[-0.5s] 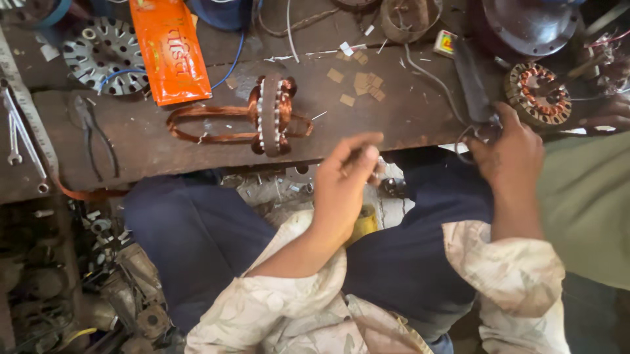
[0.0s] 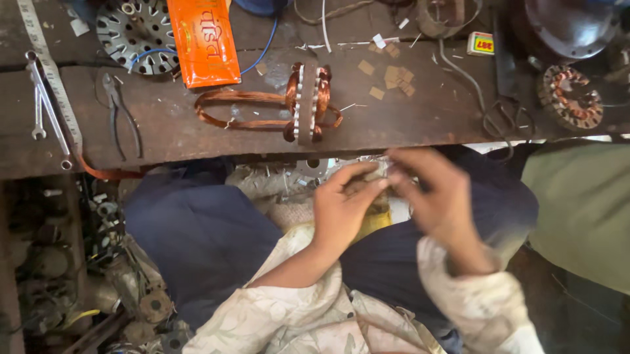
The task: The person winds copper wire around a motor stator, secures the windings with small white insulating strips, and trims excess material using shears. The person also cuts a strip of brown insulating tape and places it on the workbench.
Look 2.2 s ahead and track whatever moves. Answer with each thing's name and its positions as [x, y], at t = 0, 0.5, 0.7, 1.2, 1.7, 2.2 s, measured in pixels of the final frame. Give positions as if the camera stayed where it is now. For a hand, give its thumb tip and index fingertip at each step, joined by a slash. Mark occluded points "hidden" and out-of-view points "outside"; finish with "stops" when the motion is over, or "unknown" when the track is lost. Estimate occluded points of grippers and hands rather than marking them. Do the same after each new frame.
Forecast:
small brown insulating paper piece: [383, 174] [340, 169] [343, 161] hidden hidden hidden
motor stator with long copper wire loop: [307, 103] [307, 103] [307, 103] [304, 120] [292, 123] [294, 127]
left hand: [381, 184]/[377, 167] [332, 177]/[332, 155] [329, 170]/[328, 155] [273, 108]/[275, 93] [292, 120]/[284, 109] [291, 119]/[284, 110]
right hand: [402, 170]/[405, 149] [348, 181]/[346, 150] [349, 170]/[351, 151] [334, 123]/[334, 107] [322, 126]/[321, 114] [321, 121]/[321, 115]

